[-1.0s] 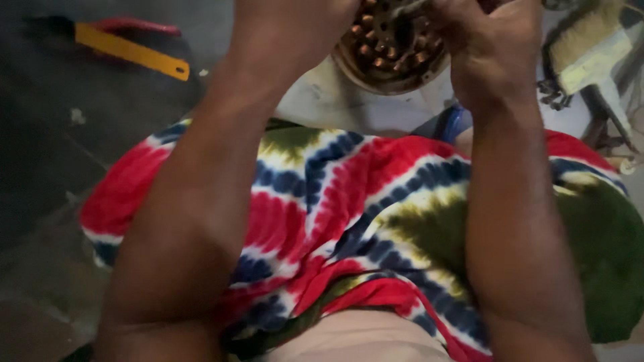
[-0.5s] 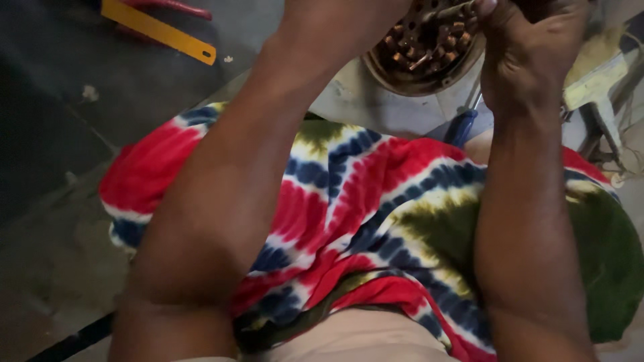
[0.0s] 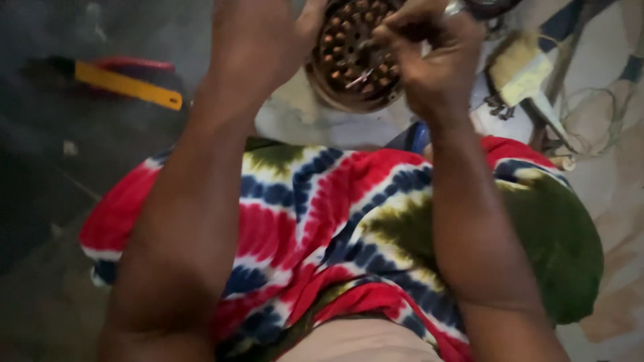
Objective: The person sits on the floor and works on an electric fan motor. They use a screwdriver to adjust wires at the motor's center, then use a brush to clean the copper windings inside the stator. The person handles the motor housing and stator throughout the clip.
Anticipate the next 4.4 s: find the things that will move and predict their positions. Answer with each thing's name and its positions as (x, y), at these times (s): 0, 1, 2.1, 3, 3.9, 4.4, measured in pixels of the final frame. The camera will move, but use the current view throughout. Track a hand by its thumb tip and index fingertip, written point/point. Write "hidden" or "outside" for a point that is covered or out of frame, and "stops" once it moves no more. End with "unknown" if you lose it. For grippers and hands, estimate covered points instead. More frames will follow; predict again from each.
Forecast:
round motor housing with green ring: (421, 20) (431, 126) (392, 195) (327, 123) (327, 171) (335, 172)
left hand: (317, 2)/outside outside (285, 98)/(344, 102) unknown
right hand: (381, 26)/(393, 22) outside/(486, 0) (418, 144)/(413, 124) (400, 161)/(406, 157) (405, 155)/(383, 164) (402, 154)/(379, 169)

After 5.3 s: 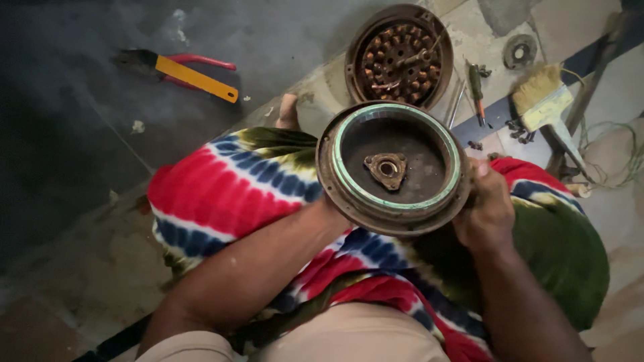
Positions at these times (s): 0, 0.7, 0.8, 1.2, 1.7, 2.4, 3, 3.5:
round motor housing with green ring: (392, 167) (396, 172) (398, 172) (396, 169) (395, 166) (411, 160) (349, 104) (347, 97)
paintbrush with pale handle: (547, 110) (547, 110) (547, 110) (547, 110) (547, 110) (547, 110) (564, 122) (609, 91)
right hand: (488, 161)/(449, 158) (498, 167)/(455, 167) (503, 169)/(458, 167) (491, 162)/(452, 160) (490, 165)/(453, 166) (514, 155)/(473, 168) (555, 152)/(576, 135) (598, 117)/(636, 107)

